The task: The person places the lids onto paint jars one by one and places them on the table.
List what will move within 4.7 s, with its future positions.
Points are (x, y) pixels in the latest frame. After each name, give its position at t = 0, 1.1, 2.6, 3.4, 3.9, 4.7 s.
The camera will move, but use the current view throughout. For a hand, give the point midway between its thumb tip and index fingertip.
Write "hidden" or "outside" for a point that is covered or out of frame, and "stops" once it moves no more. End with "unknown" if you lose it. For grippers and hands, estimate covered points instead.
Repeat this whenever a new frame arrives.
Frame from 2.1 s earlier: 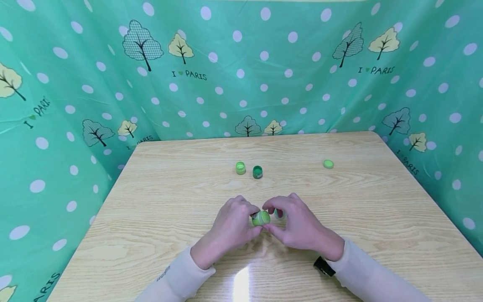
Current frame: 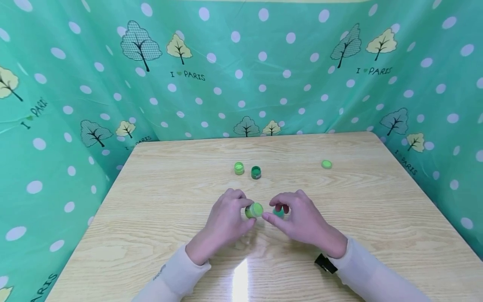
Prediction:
light green paint jar with lid: (254, 211) (218, 199) hidden hidden hidden hidden
left hand: (251, 215) (214, 203) (241, 179) (253, 171) (254, 171) (253, 175)
right hand: (264, 213) (273, 208) (278, 208) stops

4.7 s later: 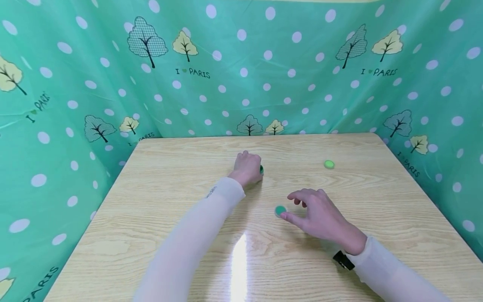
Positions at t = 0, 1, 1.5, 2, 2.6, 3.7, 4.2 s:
dark green paint jar: (261, 170) (266, 172) (265, 177) (260, 184) (256, 194) (251, 207) (252, 210)
left hand: (256, 174) (259, 176) (261, 182) (258, 189) (254, 201) (250, 212) (250, 214)

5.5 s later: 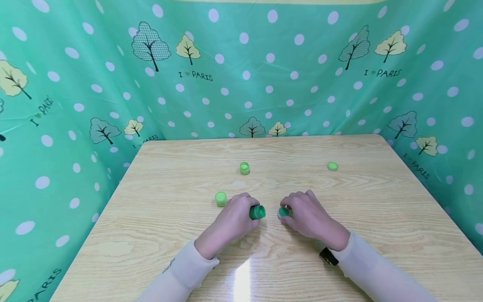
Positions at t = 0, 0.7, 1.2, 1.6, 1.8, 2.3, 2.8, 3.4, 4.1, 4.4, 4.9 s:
dark green lid: (284, 211) (282, 209) (279, 209) (274, 211) (272, 212) (270, 215) stops
left hand: (256, 217) (256, 218) (257, 218) (257, 218) (258, 221) (259, 223) stops
right hand: (279, 216) (276, 212) (273, 214) (268, 216) (267, 218) (266, 220) (264, 222) (263, 221) (270, 224) (273, 224) (266, 218)

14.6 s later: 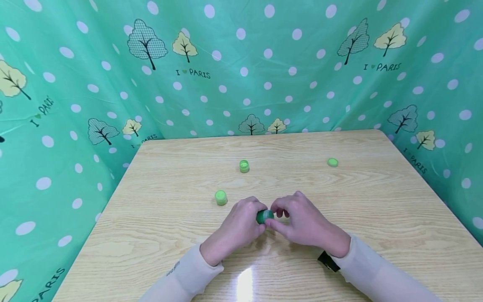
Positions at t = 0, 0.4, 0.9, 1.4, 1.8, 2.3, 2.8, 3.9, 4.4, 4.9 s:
dark green paint jar: (261, 217) (261, 217) (261, 217) (261, 217) (261, 217) (261, 218) (261, 217) (261, 216) (257, 205) (243, 188)
dark green lid: (269, 215) (268, 214) (269, 215) (269, 216) (269, 215) (269, 214) (269, 214) (268, 212) (261, 202) (244, 185)
left hand: (263, 224) (264, 222) (264, 223) (264, 224) (264, 224) (264, 222) (263, 223) (264, 219) (259, 209) (242, 192)
right hand: (266, 223) (269, 223) (266, 222) (266, 223) (265, 224) (268, 224) (269, 224) (270, 221) (271, 216) (274, 216)

